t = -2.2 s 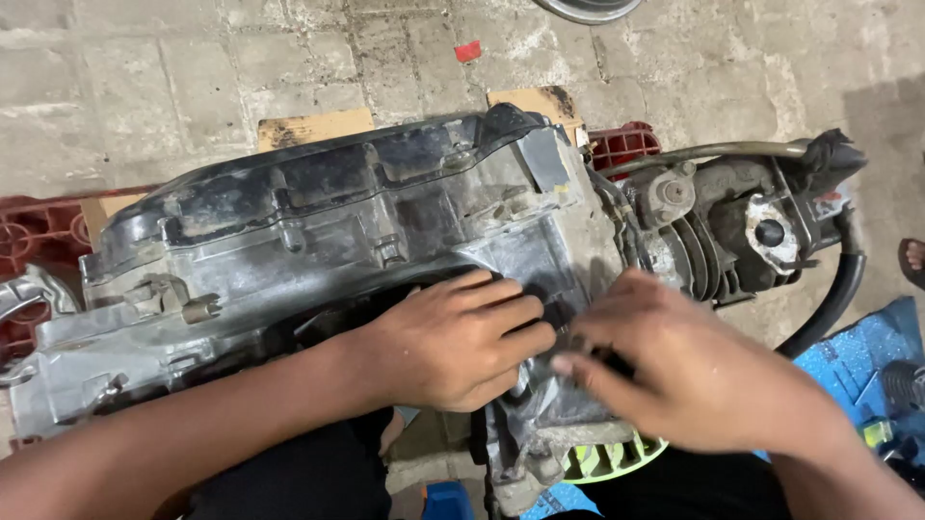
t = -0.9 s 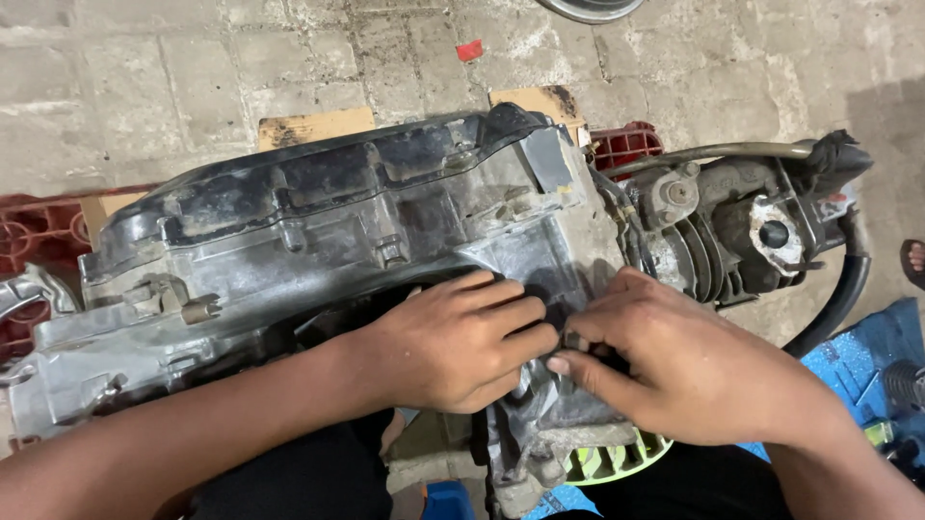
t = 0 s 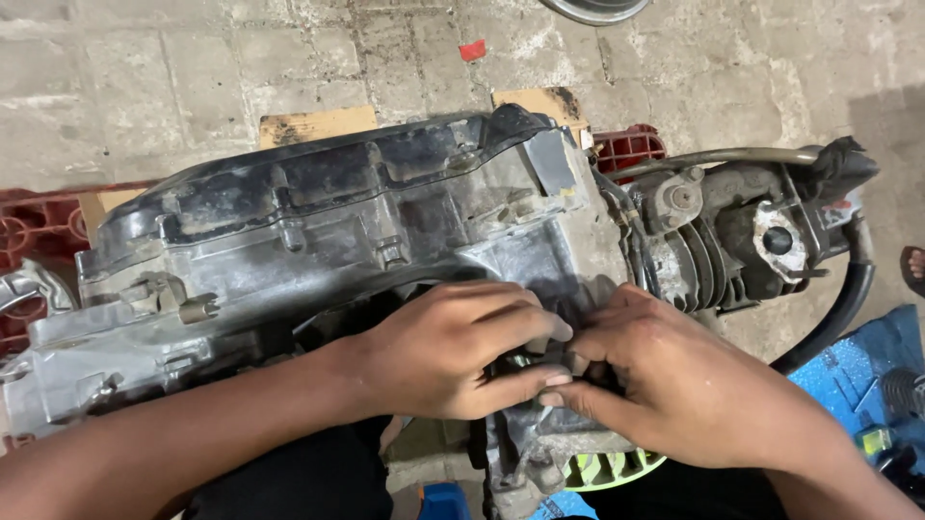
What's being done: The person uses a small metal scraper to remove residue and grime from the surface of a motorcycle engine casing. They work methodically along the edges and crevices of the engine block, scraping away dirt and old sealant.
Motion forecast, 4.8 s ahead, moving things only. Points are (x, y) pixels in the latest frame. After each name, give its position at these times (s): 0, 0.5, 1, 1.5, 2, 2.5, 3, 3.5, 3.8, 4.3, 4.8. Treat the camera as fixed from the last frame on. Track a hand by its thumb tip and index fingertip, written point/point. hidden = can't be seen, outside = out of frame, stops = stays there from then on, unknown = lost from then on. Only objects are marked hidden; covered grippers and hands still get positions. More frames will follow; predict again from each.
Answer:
small metal scraper blade: (561, 367) (556, 366) (544, 363) stops
left hand: (564, 380)/(562, 336) (557, 379)/(554, 350) (552, 346)/(543, 352) (553, 346)/(531, 353) (554, 345)/(535, 353) (548, 344)/(549, 349) (550, 344)/(541, 350) (551, 346)/(555, 352) (551, 347)/(532, 359) stops
right hand: (549, 399)/(582, 409) (546, 399)/(592, 414) (536, 388)/(594, 401) (535, 387)/(599, 403) (537, 386)/(584, 406) (536, 388)/(573, 402) (535, 387)/(568, 402) (534, 395)/(576, 412) (537, 396)/(573, 410) (538, 399)/(569, 413) (543, 386)/(584, 406)

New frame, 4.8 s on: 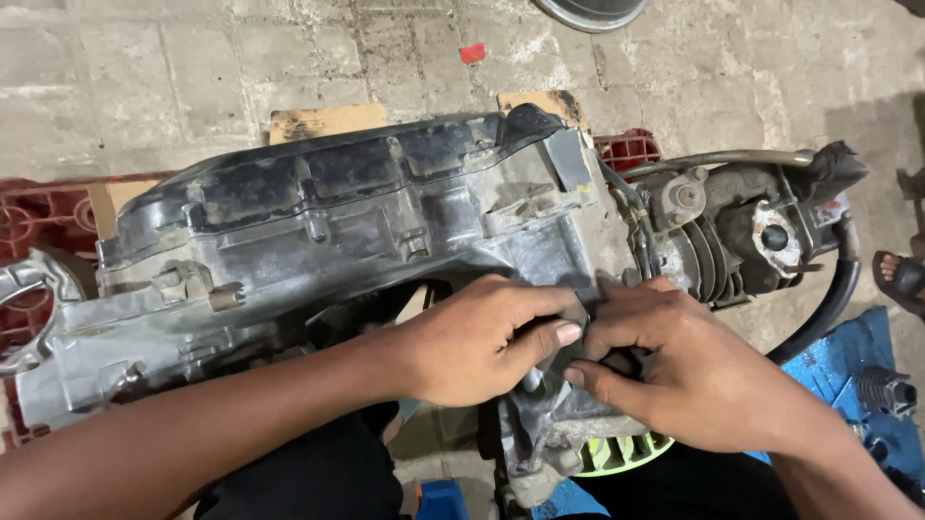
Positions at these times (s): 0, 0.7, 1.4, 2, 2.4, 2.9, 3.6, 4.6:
small metal scraper blade: (568, 354) (569, 351) (567, 359) (570, 352) (567, 359) (570, 346) (611, 334) (613, 337)
left hand: (575, 330)/(559, 344) (573, 327)/(563, 337) (575, 335)/(552, 350) (571, 331)/(563, 343) (572, 335)/(561, 350) (572, 325)/(562, 335) (567, 355)/(561, 349) (540, 377)/(586, 346)
right hand: (565, 373)/(604, 392) (566, 368)/(609, 389) (564, 380)/(603, 397) (565, 371)/(601, 380) (565, 379)/(578, 391) (574, 366)/(587, 375) (629, 345)/(619, 354) (625, 342)/(613, 338)

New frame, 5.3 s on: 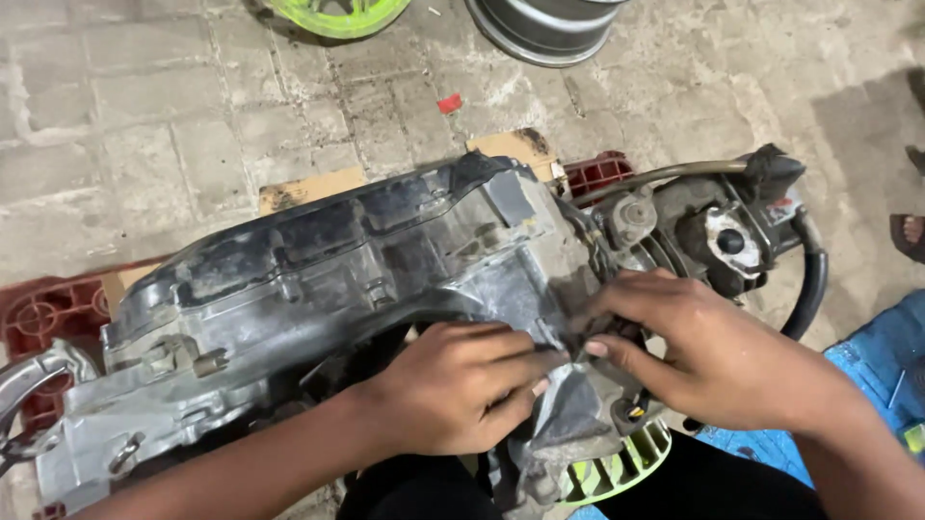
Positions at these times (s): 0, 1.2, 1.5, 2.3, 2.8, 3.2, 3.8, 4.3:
small metal scraper blade: (580, 339) (573, 318) (575, 326) (571, 324) (574, 322) (573, 326) (576, 324) (577, 319)
left hand: (538, 378)/(568, 358) (541, 392)/(567, 362) stops
right hand: (585, 348)/(578, 341) (570, 340)/(560, 303) (570, 349)/(557, 314) (569, 346)/(558, 311) (570, 348)/(557, 317) (570, 348)/(555, 311) (573, 349)/(563, 317) (576, 345)/(559, 302)

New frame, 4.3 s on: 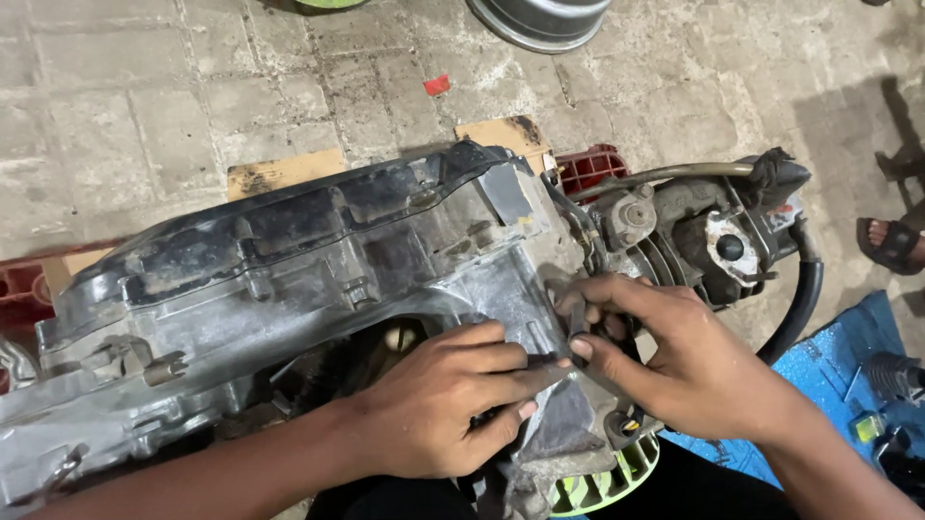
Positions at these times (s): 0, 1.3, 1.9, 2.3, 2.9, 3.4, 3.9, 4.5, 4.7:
small metal scraper blade: (577, 321) (576, 328) (580, 322) (581, 327) (580, 325) (576, 360) stops
right hand: (575, 348)/(558, 301) (570, 356)/(554, 322) (582, 344)/(556, 308) (578, 354)/(554, 316) (577, 359)/(555, 278) (571, 351)/(567, 366) (579, 352)/(568, 364) stops

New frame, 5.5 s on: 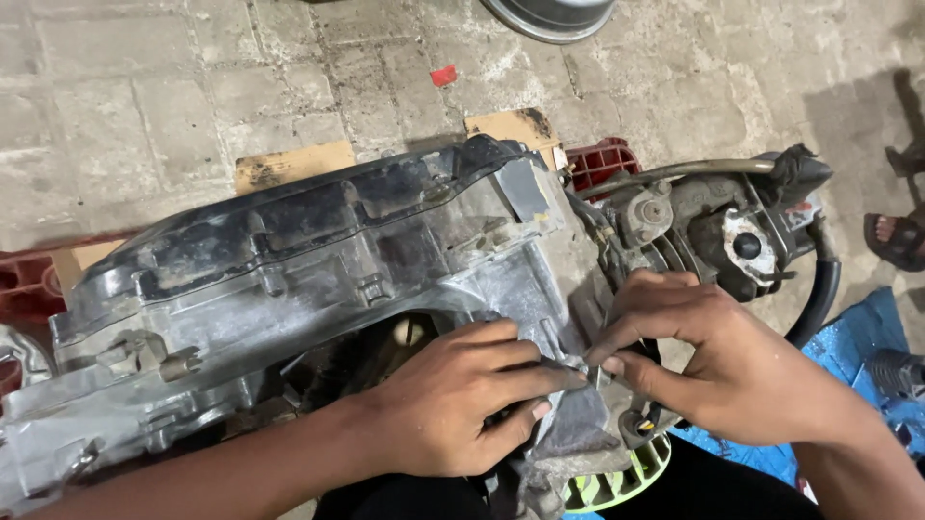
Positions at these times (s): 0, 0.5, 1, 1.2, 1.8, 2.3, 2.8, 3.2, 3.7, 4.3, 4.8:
small metal scraper blade: (594, 370) (596, 371) (600, 396) (598, 375) (599, 397) (623, 332) hidden hidden hidden hidden hidden
left hand: (547, 403)/(580, 379) (546, 403)/(578, 377) (547, 404)/(569, 382) (547, 404)/(579, 378) (547, 405)/(572, 382) (546, 404)/(577, 383) (547, 407)/(578, 383) (542, 411)/(565, 387) (544, 409)/(569, 388) (545, 410)/(561, 391) (542, 409)/(569, 385)
right hand: (600, 364)/(590, 375) (604, 364)/(592, 374) (604, 386)/(588, 399) (602, 374)/(593, 381) (605, 385)/(590, 397) (632, 340)/(633, 325) (666, 371)/(643, 365) (647, 511)/(634, 480) (676, 481)/(632, 439) (658, 476)/(626, 434) (665, 463)/(635, 435)

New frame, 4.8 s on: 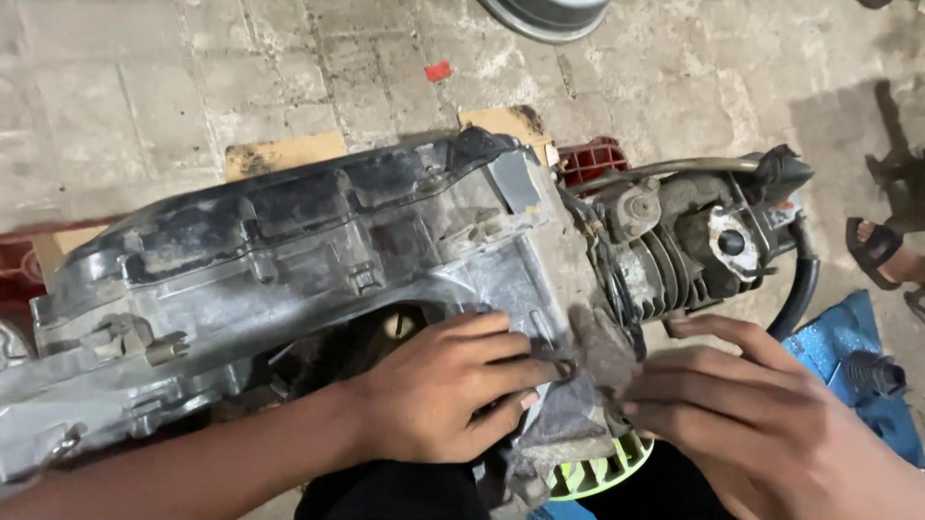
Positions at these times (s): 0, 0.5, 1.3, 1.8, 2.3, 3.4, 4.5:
left hand: (532, 397)/(558, 374) (533, 398)/(556, 379) (534, 396)/(550, 384) (534, 398)/(559, 373) (537, 392)/(571, 372) (535, 389)/(559, 372) (534, 390)/(537, 385)
right hand: (649, 449)/(621, 422) (642, 439)/(613, 422) (633, 431)/(599, 413) (644, 444)/(604, 417) (613, 365)/(611, 356) (599, 363)/(598, 343) (582, 379)/(584, 364)

